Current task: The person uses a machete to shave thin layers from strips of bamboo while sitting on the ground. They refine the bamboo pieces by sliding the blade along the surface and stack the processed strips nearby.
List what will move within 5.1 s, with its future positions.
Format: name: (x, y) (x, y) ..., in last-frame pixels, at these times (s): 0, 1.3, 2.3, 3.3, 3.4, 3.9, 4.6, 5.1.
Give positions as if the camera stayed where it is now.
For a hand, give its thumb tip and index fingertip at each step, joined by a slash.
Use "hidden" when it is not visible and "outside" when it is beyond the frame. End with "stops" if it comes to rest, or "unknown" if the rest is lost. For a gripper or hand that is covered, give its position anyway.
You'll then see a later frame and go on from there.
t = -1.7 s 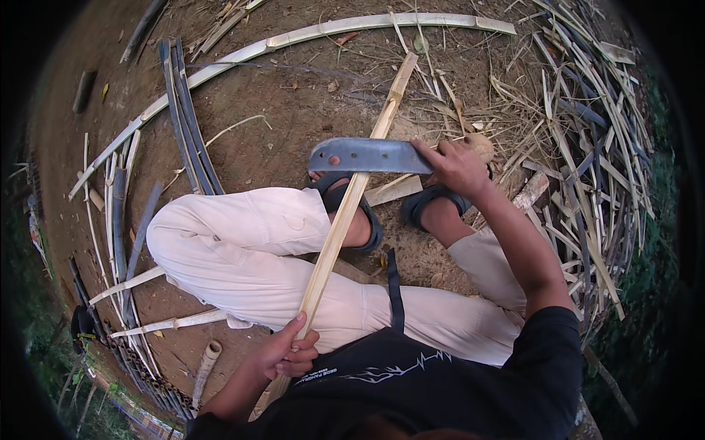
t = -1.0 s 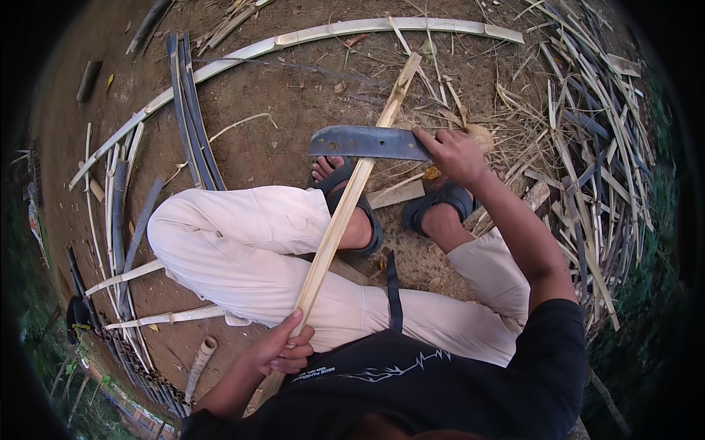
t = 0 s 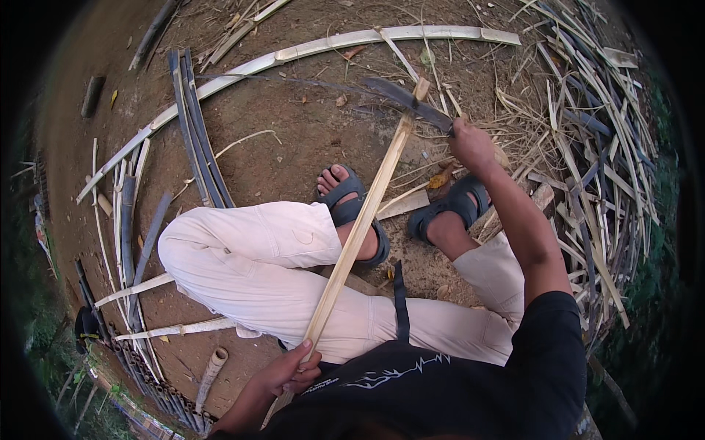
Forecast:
machete with wooden handle: (434, 117) (447, 120) (445, 120) (413, 174) (408, 181) (445, 136) (450, 129) (462, 120)
narrow shaved bamboo strip: (361, 225) (352, 218) (358, 267) (339, 261) (337, 261) (346, 244) (345, 247) (323, 225)
left hand: (310, 334)/(303, 366) (303, 344)/(289, 346) (384, 331)/(383, 301) (299, 357)/(293, 363) (296, 358)/(290, 363) (298, 354)/(289, 357) (301, 353)/(290, 353) (280, 350)/(280, 354)
right hand: (457, 133)/(460, 129) (455, 134)/(458, 133) (454, 141)/(460, 141) (438, 201)/(450, 188) (436, 198)/(446, 182) (457, 165)/(467, 155) (466, 155)/(477, 146) (466, 147)/(478, 142)

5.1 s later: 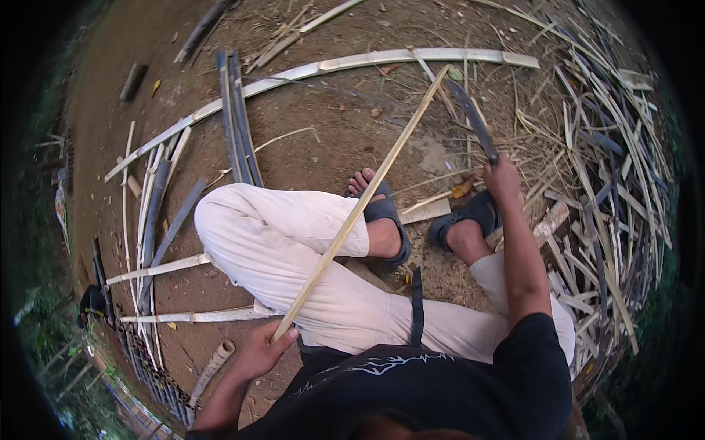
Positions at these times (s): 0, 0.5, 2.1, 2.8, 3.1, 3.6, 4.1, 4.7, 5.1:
machete with wooden handle: (485, 139) (498, 150) hidden hidden hidden hidden hidden hidden hidden
narrow shaved bamboo strip: (352, 218) (189, 185) (240, 175) (241, 172) (236, 173) (237, 176) (241, 177) (232, 180) (229, 178)
dark bamboo strip: hidden hidden (265, 133) (271, 152) (271, 152) (286, 149) stops
left hand: (294, 332)/(292, 338) (195, 227)/(201, 227) (292, 197)/(271, 193) (259, 199)/(246, 203) (245, 201)/(237, 206) (301, 185)/(290, 188) (255, 195)/(244, 202) (240, 211)/(245, 222) (252, 199)/(238, 197)
right hand: (487, 164)/(498, 160) (496, 182)/(511, 167) unknown

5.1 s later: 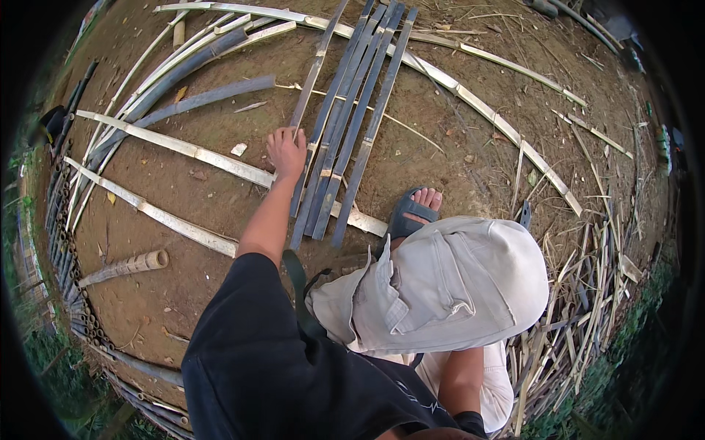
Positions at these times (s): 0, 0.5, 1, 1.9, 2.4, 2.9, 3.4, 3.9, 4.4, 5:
narrow shaved bamboo strip: (302, 102) (301, 105) (310, 104) (298, 110) (350, 44) stops
wide pale bamboo strip: hidden hidden hidden hidden hidden (528, 386) (522, 368) (515, 373) (620, 386) (633, 393)
left hand: (302, 137)/(290, 125) (310, 145)/(298, 134) (297, 147)/(289, 134) (292, 135)/(288, 135) (307, 141)/(296, 125) (392, 112)/(394, 82) (542, 155)/(550, 124) (504, 182)/(502, 147) (611, 264)/(619, 224) unknown

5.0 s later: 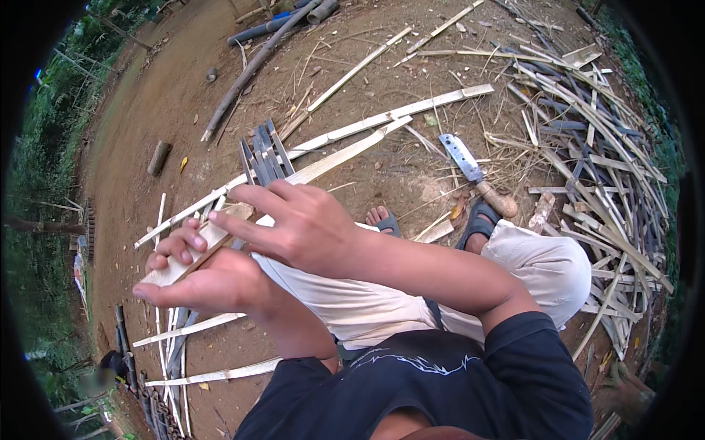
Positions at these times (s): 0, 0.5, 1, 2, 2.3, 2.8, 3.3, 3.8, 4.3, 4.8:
machete with wooden handle: (475, 176) (484, 173) (479, 160) (427, 172) (379, 217) (446, 159) (429, 183) (417, 190) (433, 178) (400, 228)
wide pale bamboo strip: (303, 176) (291, 175) (312, 148) (347, 173) (359, 162) (348, 176) (339, 166) (353, 204) (352, 203) (343, 226)
left hand: (136, 290)/(168, 251) (128, 273)/(144, 252) (128, 225)/(154, 223) (172, 274)/(212, 269) (171, 276)/(210, 270) (179, 278)/(215, 273) (168, 258)/(197, 258) (199, 354)/(224, 336) (198, 337)/(229, 333) (200, 333)/(229, 333)
right hand: (261, 239)/(239, 210) (496, 201)/(506, 185) (475, 182)/(483, 188) (452, 193)/(458, 185) (430, 213)/(433, 204) (462, 186)/(468, 185) (438, 217)/(448, 203) (432, 213)/(441, 209) (443, 205)/(452, 203) (436, 210)/(444, 204)

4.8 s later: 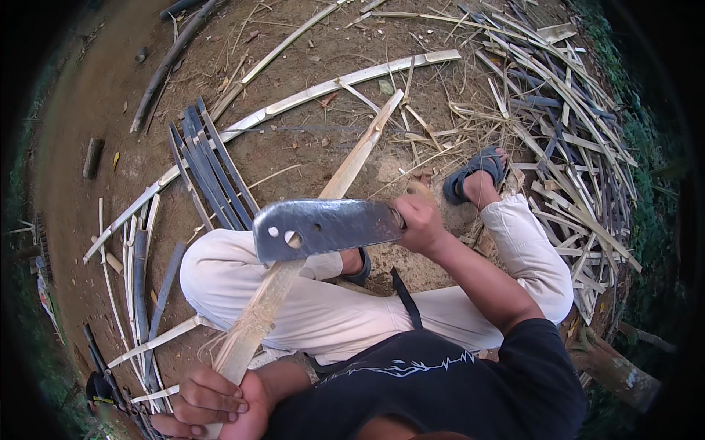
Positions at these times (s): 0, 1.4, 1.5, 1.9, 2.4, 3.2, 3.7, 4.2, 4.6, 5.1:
machete with wooden handle: (355, 224) (392, 149) (354, 188) (377, 159) (380, 159) (362, 196) (354, 198) (337, 244) (336, 227) (400, 163)
wide pale bamboo strip: (289, 266) (277, 237) (280, 238) (291, 222) (270, 225) (260, 242) (272, 249) (276, 271) (287, 262) (286, 253)
left hand: outside/(198, 436) outside/(122, 437) unknown
right hand: (395, 201)/(405, 194) (402, 177)/(409, 173) (389, 192)/(395, 184) (406, 169)/(411, 164) (393, 188)/(401, 183) (380, 220)/(392, 215) (384, 229)/(395, 222) (381, 235)/(385, 224) (382, 209)/(388, 200) (406, 193)/(414, 188)

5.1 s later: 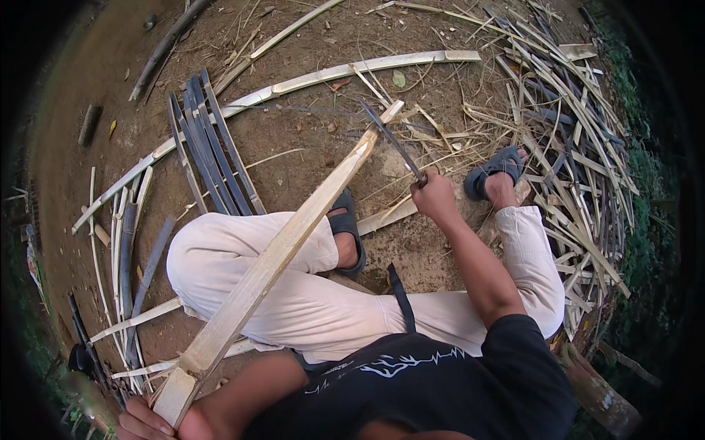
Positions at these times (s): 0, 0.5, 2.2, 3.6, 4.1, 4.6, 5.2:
machete with wooden handle: (405, 157) (376, 153) (425, 255) (417, 197) (451, 180) (360, 222) (373, 208)
wide pale bamboo strip: (284, 246) (287, 236) outside (333, 195) (353, 213) (371, 210) (365, 198)
right hand: (409, 190)/(418, 185) (402, 167)/(411, 163) (381, 167)/(384, 179) (411, 216)/(433, 202) (434, 207)/(444, 194) (413, 244)/(402, 204) (422, 205)/(410, 171)

